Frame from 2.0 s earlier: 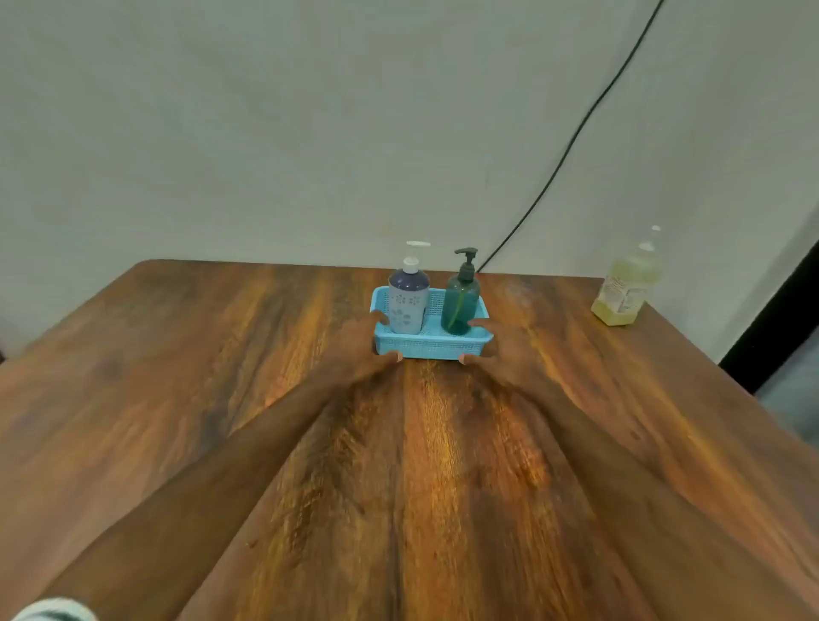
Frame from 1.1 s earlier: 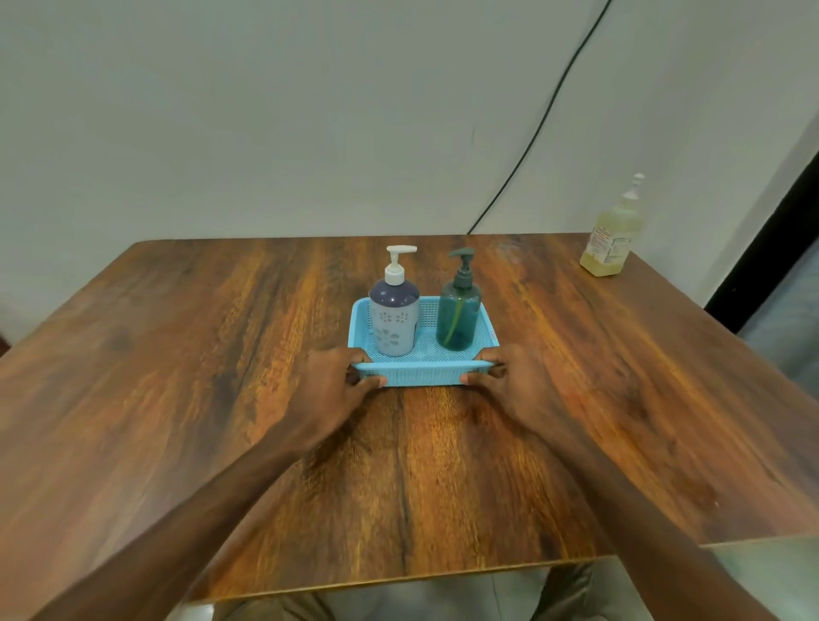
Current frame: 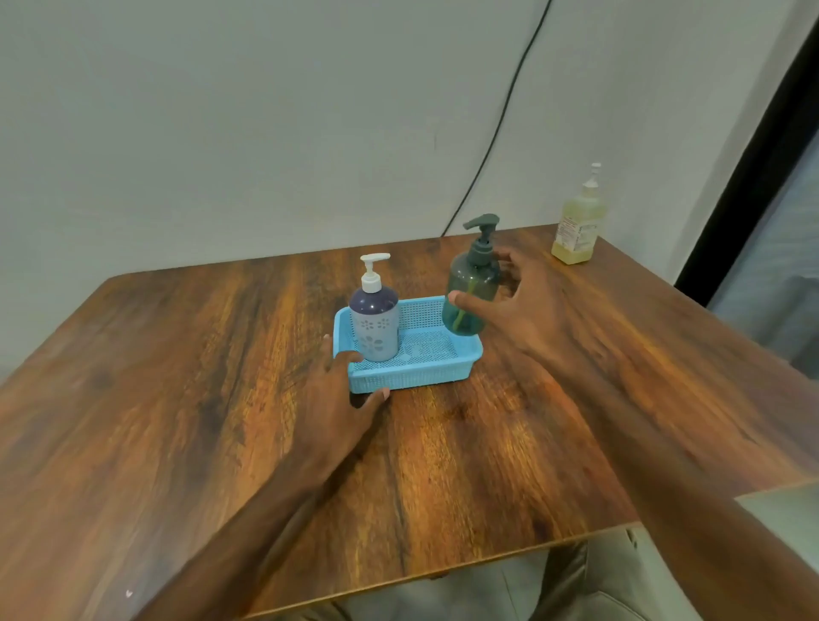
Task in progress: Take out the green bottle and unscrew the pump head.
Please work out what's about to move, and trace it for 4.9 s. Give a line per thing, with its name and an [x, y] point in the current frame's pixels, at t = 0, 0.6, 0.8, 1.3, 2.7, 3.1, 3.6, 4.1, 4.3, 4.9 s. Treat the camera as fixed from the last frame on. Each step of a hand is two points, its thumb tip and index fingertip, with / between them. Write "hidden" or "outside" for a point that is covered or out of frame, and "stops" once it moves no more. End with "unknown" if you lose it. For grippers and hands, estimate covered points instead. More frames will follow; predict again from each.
dark green bottle: [470, 292] [523, 398] [526, 399] [526, 401] [526, 397] [525, 400] [523, 400] [521, 398] [520, 397] [530, 398]
green pump head with yellowish tube: [481, 251] [530, 356] [529, 350] [525, 353] [528, 347] [527, 347] [528, 340] [516, 302] [511, 260] [493, 334]
left hand: [386, 389]/[359, 354] [537, 383]/[519, 339] [541, 363]/[540, 345] [549, 365]/[528, 351] [533, 368]/[542, 351] [564, 366]/[541, 336] [547, 354]/[531, 326] [535, 315]/[534, 308] [526, 259]/[530, 256] [520, 328]/[493, 342]
right hand: [453, 297]/[485, 255] [508, 407]/[528, 360] [505, 408]/[529, 360] [505, 411]/[534, 364] [505, 411]/[532, 365] [505, 410]/[534, 369] [503, 411]/[535, 363] [502, 411]/[535, 364] [501, 412]/[534, 364] [512, 417]/[542, 365]

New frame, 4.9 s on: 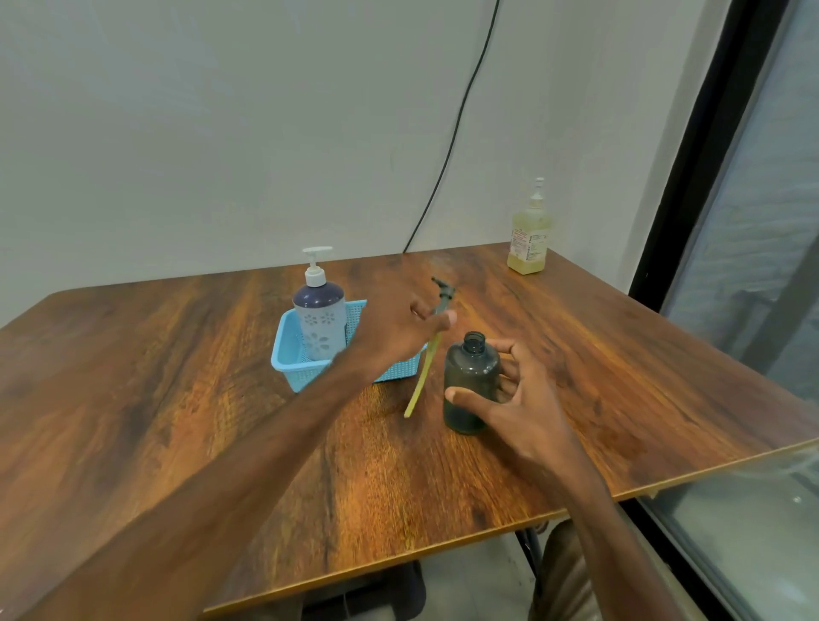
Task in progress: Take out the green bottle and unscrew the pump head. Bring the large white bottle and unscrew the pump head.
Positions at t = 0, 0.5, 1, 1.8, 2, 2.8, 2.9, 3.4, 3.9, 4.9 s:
dark green bottle: [471, 384] [477, 384] [477, 384] [479, 372] stops
green pump head with yellowish tube: [438, 327] [443, 375] [432, 371] [440, 364] [437, 367] [426, 381] stops
large translucent white bottle: [530, 239] [530, 239] [530, 239] [530, 239] [530, 239] [530, 239] [530, 239] [529, 236] [530, 243] [570, 360]
white pump head with tube: [537, 196] [537, 196] [537, 196] [537, 196] [537, 196] [537, 196] [537, 196] [537, 196] [532, 197] [591, 286]
left hand: [457, 311]/[433, 329] [447, 361]/[434, 357] [440, 378]/[419, 370] [452, 355]/[437, 345] [449, 339]/[437, 337] [476, 311]/[478, 301] [477, 323]/[477, 310] [480, 320]/[476, 309] [480, 323]/[480, 304] [546, 279]/[546, 261]
right hand: [448, 397]/[479, 346] [455, 397]/[484, 343] [454, 398]/[485, 344] [458, 381]/[488, 327] [470, 386]/[516, 318] [521, 292]/[539, 287] [518, 286]/[541, 279] [512, 250]/[553, 239] [515, 253]/[541, 244] [555, 384]/[598, 347]

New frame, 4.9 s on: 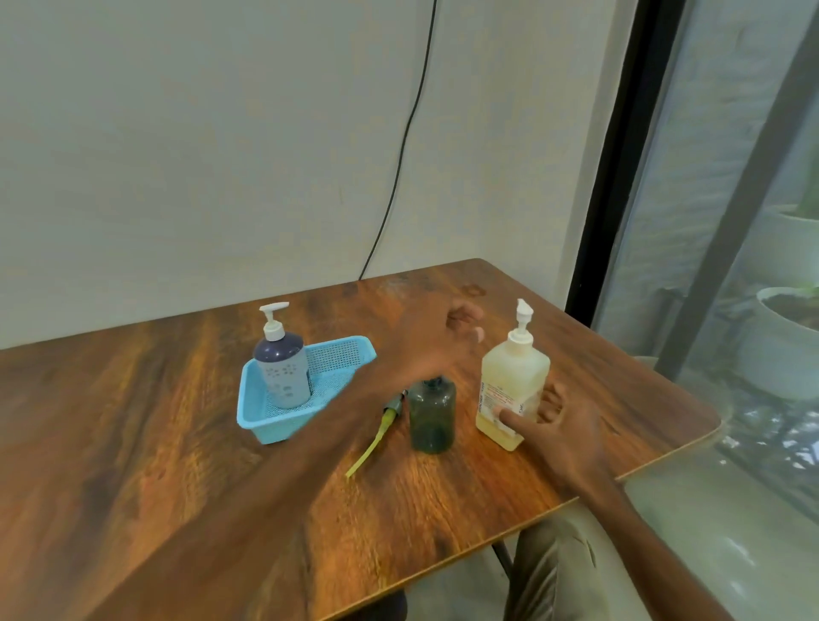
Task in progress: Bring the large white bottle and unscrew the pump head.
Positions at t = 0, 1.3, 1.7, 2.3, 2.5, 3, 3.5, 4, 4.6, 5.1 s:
large translucent white bottle: [511, 393] [529, 395] [530, 395] [526, 396] [525, 392] stops
white pump head with tube: [521, 333] [530, 332] [529, 332] [530, 332] [529, 331] [531, 323] [530, 317] [513, 263] [498, 225] [445, 285]
left hand: [483, 331]/[482, 312] [562, 326]/[525, 328] [542, 343]/[539, 330] [560, 331]/[547, 329] [536, 345]/[521, 329] [546, 330]/[528, 318] [543, 327]/[537, 315] [529, 265]/[526, 274] [511, 207]/[506, 223] [455, 267]/[441, 277]
right hand: [499, 418]/[534, 377] [509, 393]/[532, 344] [518, 394]/[527, 350] [515, 390]/[529, 340] [510, 392]/[529, 343] [509, 393]/[530, 347] [508, 394]/[532, 344] stops

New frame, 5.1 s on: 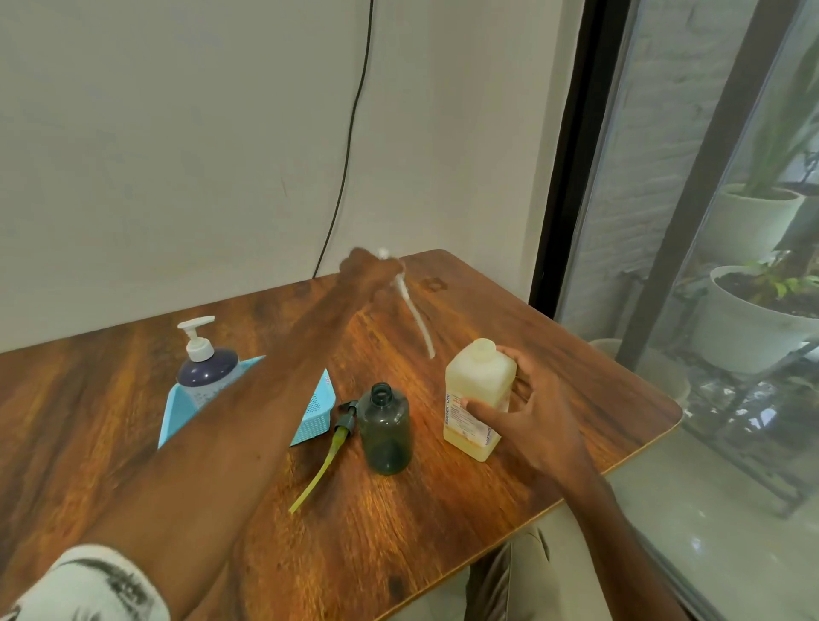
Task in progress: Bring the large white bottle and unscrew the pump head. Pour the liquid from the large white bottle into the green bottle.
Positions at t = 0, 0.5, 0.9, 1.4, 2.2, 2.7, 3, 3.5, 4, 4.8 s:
dark green bottle: [385, 429] [385, 429] [379, 430] [331, 478] [307, 491] [311, 486] [321, 480] [340, 467] [342, 463] [338, 458]
large translucent white bottle: [477, 399] [477, 397] [476, 400] [446, 458] [425, 437] [430, 432] [435, 425] [444, 412] [445, 407] [445, 398]
white pump head with tube: [399, 283] [401, 360] [375, 357] stops
left hand: [406, 265]/[393, 277] [422, 341]/[399, 347] [404, 415]/[388, 385] [377, 493]/[353, 416] [363, 512]/[339, 416] [366, 511]/[345, 411] [375, 504]/[354, 410] [388, 487]/[368, 409] [392, 484]/[371, 405] [397, 474]/[374, 415]
right hand: [465, 407]/[493, 346] [463, 409]/[493, 350] [453, 413]/[498, 362] [423, 486]/[459, 403] [417, 485]/[419, 401] [426, 478]/[428, 404] [432, 471]/[437, 399] [444, 452]/[444, 372] [449, 445]/[441, 372] [445, 430]/[433, 361]

